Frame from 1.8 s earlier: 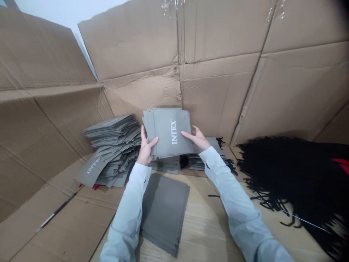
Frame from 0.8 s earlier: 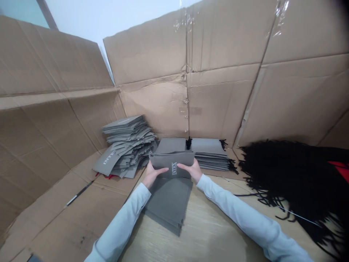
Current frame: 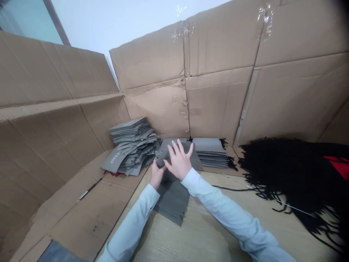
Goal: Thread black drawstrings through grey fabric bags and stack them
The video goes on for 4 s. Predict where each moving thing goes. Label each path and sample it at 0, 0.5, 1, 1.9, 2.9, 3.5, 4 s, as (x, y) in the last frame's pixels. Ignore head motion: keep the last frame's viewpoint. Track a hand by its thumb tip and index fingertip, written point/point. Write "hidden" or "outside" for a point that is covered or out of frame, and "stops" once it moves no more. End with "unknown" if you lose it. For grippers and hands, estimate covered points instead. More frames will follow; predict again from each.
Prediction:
stack of grey INTEX-printed bags: (176, 160) (172, 164) (175, 166) (168, 165) (113, 201) (112, 206) (106, 211)
stack of plain grey bags: (172, 201) (172, 201) (172, 201) (172, 201) (168, 190) stops
left hand: (168, 163)/(162, 155) (166, 161)/(163, 155) (171, 168)/(162, 158) (169, 167)/(165, 161) (116, 211)/(112, 207) (123, 213)/(118, 202) (121, 215)/(117, 210)
right hand: (165, 159)/(167, 146) (175, 149)/(175, 145) (193, 154)/(191, 150) (168, 158)/(163, 141) (176, 219)/(173, 205) (188, 214)/(178, 198) (185, 215)/(175, 203)

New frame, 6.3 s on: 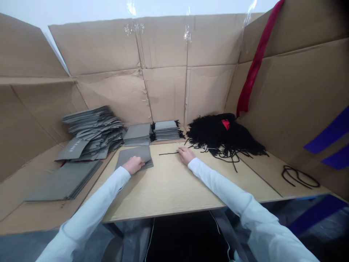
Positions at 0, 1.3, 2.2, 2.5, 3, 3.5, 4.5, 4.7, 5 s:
black drawstring: (179, 153) (204, 156) (195, 175) (195, 177) (193, 176) (175, 161) (169, 155) (168, 152) (173, 153)
black drawstring: hidden hidden (203, 132) (201, 143) (194, 139) (177, 144) (170, 154) (168, 152) (173, 152)
left hand: (144, 163)/(145, 165) (190, 139)/(194, 139) (175, 137)/(180, 137) (173, 141)/(176, 141) (174, 140)/(175, 140) (138, 139)/(141, 137) (135, 140)/(136, 141) (125, 145)/(125, 144) (127, 146)/(128, 146)
right hand: (181, 155)/(177, 151) (198, 146)/(194, 148) (198, 131)/(199, 132) (171, 136)/(175, 137) (190, 131)/(191, 132) (212, 134)/(210, 134) (161, 156)/(161, 159) (183, 154)/(185, 158) (201, 152)/(202, 157)

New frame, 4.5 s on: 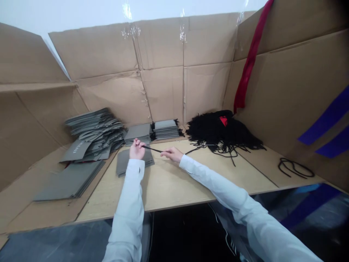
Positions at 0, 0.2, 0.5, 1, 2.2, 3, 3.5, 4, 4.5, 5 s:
black drawstring: (170, 153) (169, 150) (173, 150) (176, 159) (189, 160) (190, 159) (190, 160) (173, 150) (171, 153) (178, 155)
black drawstring: (170, 151) (169, 150) (173, 149) (176, 159) (189, 159) (190, 158) (190, 158) (173, 149) (171, 152) (178, 153)
left hand: (136, 140)/(137, 140) (127, 145)/(127, 144) (129, 145)/(130, 146) (140, 147)/(138, 140) (162, 141)/(165, 139) (165, 143)/(168, 142) (164, 142)/(166, 142) (126, 142)/(130, 139) (121, 146)/(124, 143) (128, 143)/(130, 141)
right hand: (162, 153)/(162, 157) (183, 151)/(185, 155) (200, 148)/(202, 153) (199, 154)/(201, 155) (160, 151)/(161, 152) (161, 151)/(163, 153) (160, 149)/(162, 152) (198, 152)/(199, 156) (214, 158)/(215, 162) (216, 157)/(218, 159)

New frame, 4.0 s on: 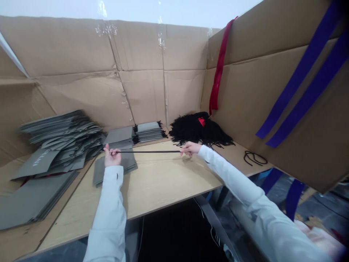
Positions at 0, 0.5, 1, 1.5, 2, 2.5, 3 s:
black drawstring: (155, 152) (154, 155) (161, 157) (158, 156) (156, 155) (157, 154) (162, 156)
left hand: (104, 148)/(108, 144) (97, 152)/(101, 149) (106, 149)/(109, 146) (110, 151)/(112, 150) (106, 155)/(109, 154) (107, 154)/(109, 153) (106, 151)/(111, 151)
right hand: (179, 152)/(180, 156) (193, 156)/(194, 160) (195, 156)/(198, 157) (196, 155)/(196, 153) (198, 154)/(197, 153) (196, 151)/(195, 150) (198, 150)/(197, 149)

